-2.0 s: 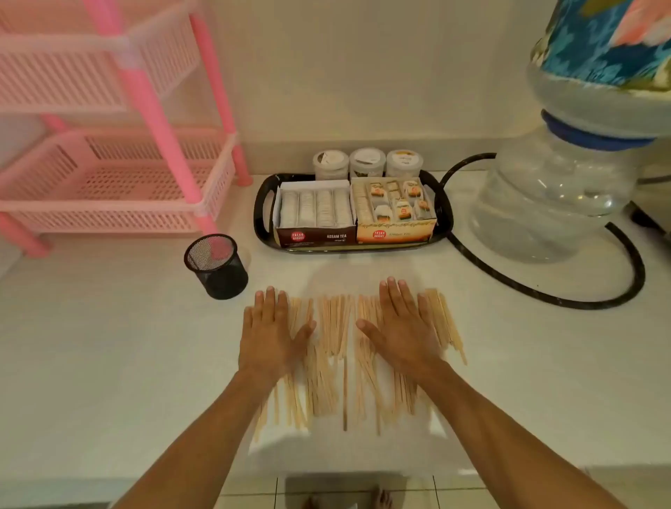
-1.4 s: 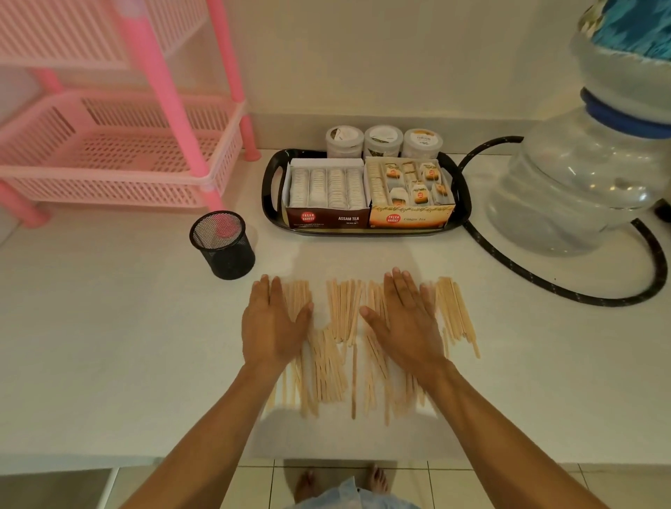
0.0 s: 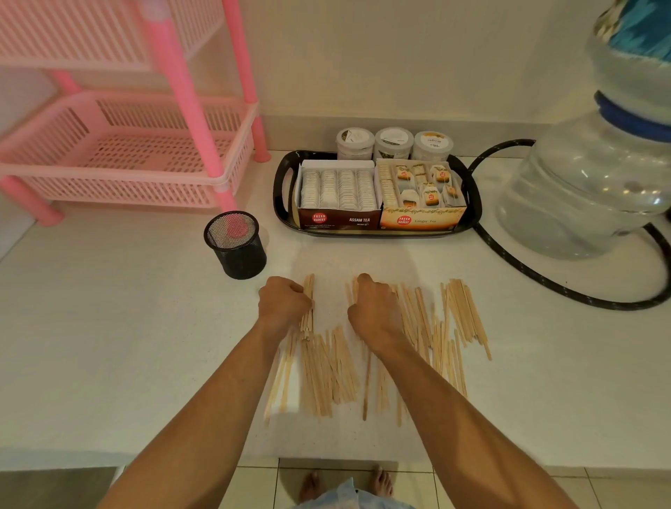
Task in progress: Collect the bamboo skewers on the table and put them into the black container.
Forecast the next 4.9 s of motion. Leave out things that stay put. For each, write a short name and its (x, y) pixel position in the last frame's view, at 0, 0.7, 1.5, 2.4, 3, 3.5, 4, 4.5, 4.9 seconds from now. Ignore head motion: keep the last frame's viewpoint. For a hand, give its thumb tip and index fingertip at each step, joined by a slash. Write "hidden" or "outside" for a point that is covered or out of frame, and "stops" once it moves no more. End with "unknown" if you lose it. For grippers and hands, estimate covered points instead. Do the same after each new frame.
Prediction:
black mesh container: (236, 245) (236, 245) (236, 245) (236, 245) (236, 245) (233, 243) (297, 230) (362, 238) (363, 242)
bunch of bamboo skewers: (309, 304) (341, 301) (352, 285) (299, 211) (233, 233) (234, 231) (297, 219) (364, 226) (365, 229)
left hand: (310, 300)/(305, 292) (343, 294)/(341, 284) (343, 282)/(346, 278) (282, 309)/(275, 294) (283, 299)/(274, 280) (285, 304)/(279, 288) (283, 306)/(272, 290) (282, 306)/(272, 291) (277, 305)/(272, 299)
right hand: (361, 305)/(358, 289) (344, 296)/(345, 281) (344, 293)/(329, 286) (301, 200)/(307, 192) (247, 209)/(265, 193) (214, 260)/(255, 209) (278, 246)/(314, 205) (342, 249)/(381, 212) (352, 257)/(407, 223)

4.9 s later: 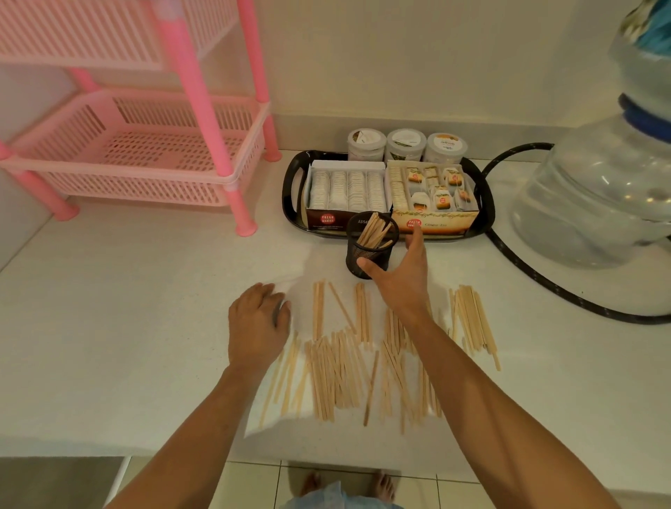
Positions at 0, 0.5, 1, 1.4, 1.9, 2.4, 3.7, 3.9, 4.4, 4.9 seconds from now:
bunch of bamboo skewers: hidden (335, 310) (332, 307) (332, 308) (339, 306) (344, 301) (392, 248) (407, 216) (383, 194) (373, 228)
left hand: (282, 306)/(277, 299) (335, 345)/(300, 335) (327, 327)/(326, 340) (332, 320)/(340, 314) (335, 306)/(335, 300) (341, 303)/(345, 295) (314, 294)/(312, 283) (318, 297)/(313, 288) stops
right hand: (359, 260)/(417, 226) (349, 311)/(362, 299) (346, 313)/(342, 315) (341, 308)/(337, 302) (339, 307)/(340, 296) (340, 301)/(337, 297) (385, 249)/(379, 244) (400, 216)/(395, 212) (374, 194)/(372, 191) (381, 203)/(379, 204)

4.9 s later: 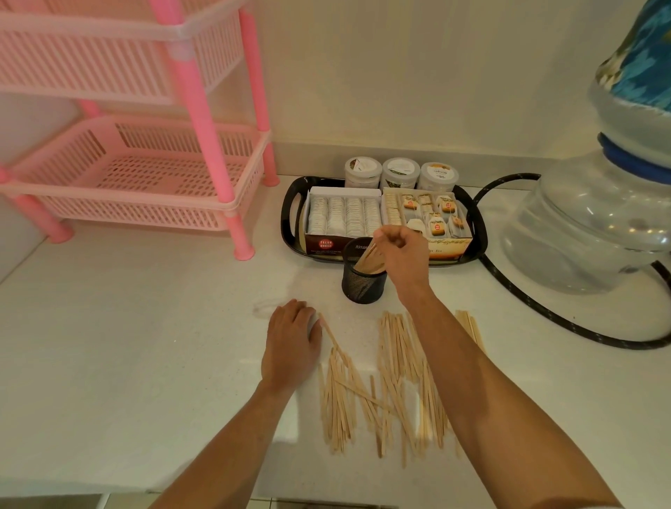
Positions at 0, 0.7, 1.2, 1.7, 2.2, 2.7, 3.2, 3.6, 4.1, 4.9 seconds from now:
bunch of bamboo skewers: (338, 401) (338, 401) (338, 400) (348, 396) (354, 393) (361, 373) (380, 341) (413, 290) (400, 231) (368, 256)
left hand: (317, 324)/(311, 312) (307, 321)/(306, 316) (321, 371)/(311, 362) (338, 379)/(333, 366) (344, 367)/(343, 358) (361, 348)/(365, 341) (362, 326)/(365, 321) (318, 321)/(311, 309) stops
right hand: (379, 231)/(378, 231) (385, 305)/(386, 298) (333, 384)/(346, 372) (346, 376)/(344, 364) (346, 367)/(347, 353) (361, 348)/(350, 333) (382, 330)/(377, 318) (424, 272)/(446, 254) (422, 213)/(447, 188) (365, 249)/(381, 230)

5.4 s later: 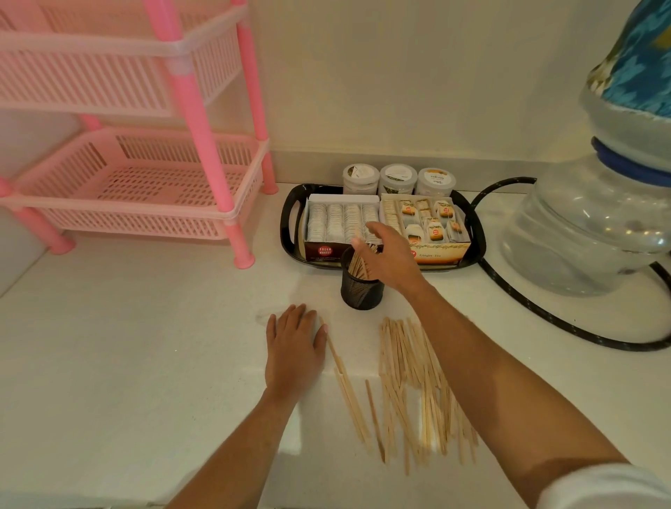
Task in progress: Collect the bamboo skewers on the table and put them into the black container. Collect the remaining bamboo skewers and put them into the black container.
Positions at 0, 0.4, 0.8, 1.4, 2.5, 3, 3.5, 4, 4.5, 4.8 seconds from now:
black mesh container: (362, 278) (362, 278) (362, 278) (360, 275) (378, 275) stops
bunch of bamboo skewers: hidden hidden hidden hidden hidden hidden (433, 366) (414, 359) stops
left hand: (320, 327)/(313, 313) (322, 325)/(314, 312) (322, 325)/(313, 312) (321, 325)/(313, 315) (320, 326)/(313, 317) (317, 329)/(318, 329) (347, 334)/(328, 338) (402, 343)/(383, 347) (397, 343)/(394, 345) (395, 344)/(391, 349)
right hand: (354, 236)/(368, 222) (356, 234)/(350, 225) (371, 240)/(368, 234) (338, 293)/(382, 247) (356, 288)/(390, 250) (404, 309)/(434, 292) (460, 349)/(482, 353) (436, 348)/(439, 349) (437, 347)/(436, 349) (442, 343)/(439, 347)

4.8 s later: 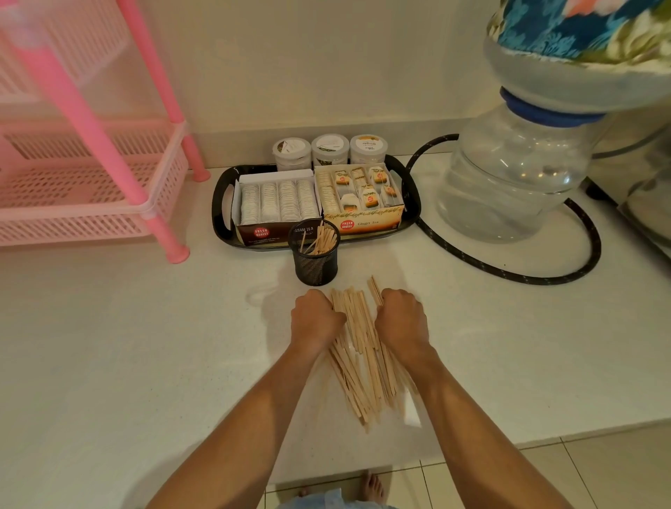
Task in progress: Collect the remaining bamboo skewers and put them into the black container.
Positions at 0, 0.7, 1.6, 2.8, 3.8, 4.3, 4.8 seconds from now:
bunch of bamboo skewers: (359, 323) (365, 304) (357, 301) (294, 303) (298, 288) (316, 282) (337, 240)
left hand: (339, 314)/(335, 320) (364, 303)/(360, 297) (359, 287)/(351, 277) (271, 271)/(276, 266) (313, 288)/(307, 274) (318, 295)/(303, 259) (304, 301)/(266, 271)
right hand: (384, 305)/(382, 310) (364, 304)/(358, 296) (360, 298)/(346, 284) (324, 295)/(312, 300) (293, 288)/(296, 259) (298, 288)/(298, 280) (348, 224)/(351, 217)

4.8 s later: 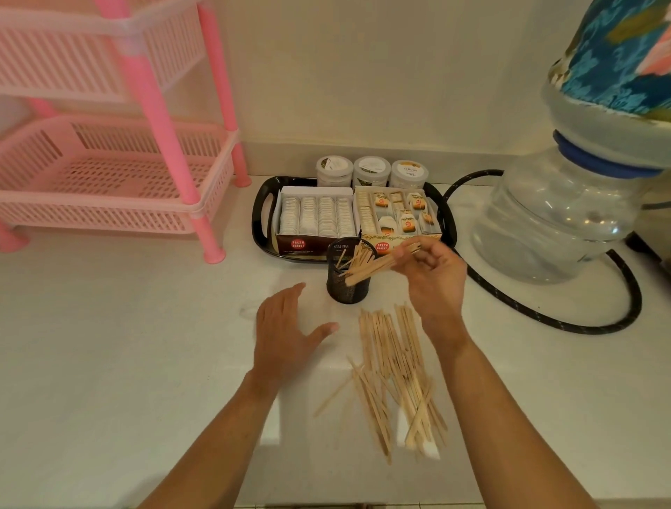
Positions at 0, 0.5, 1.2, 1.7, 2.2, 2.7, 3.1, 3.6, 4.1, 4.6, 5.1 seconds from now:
black mesh container: (350, 271) (350, 271) (352, 268) (358, 265) (369, 255) (358, 263) (358, 270) stops
bunch of bamboo skewers: (382, 263) (362, 247) (355, 259) hidden hidden hidden hidden hidden hidden hidden hidden
bunch of bamboo skewers: (395, 378) (395, 378) (395, 378) (395, 378) (395, 378) (395, 378) (395, 378) (395, 378) (402, 390) stops
left hand: (337, 319)/(302, 283) (332, 322)/(307, 298) (331, 322)/(306, 298) (331, 321)/(305, 296) (332, 321)/(306, 297) (330, 321)/(305, 298) (330, 322)/(306, 300) (320, 316)/(306, 313) (364, 379)/(342, 376) (387, 391)/(382, 391) (384, 391)/(382, 375)
right hand: (395, 249)/(399, 243) (374, 223)/(373, 221) (329, 284)/(379, 240) (336, 273)/(375, 241) (340, 266)/(383, 235) (333, 271)/(374, 242) (335, 283)/(376, 250) (412, 330)/(433, 315) (424, 395)/(435, 415) (394, 397)/(402, 372) (383, 394)/(394, 377)

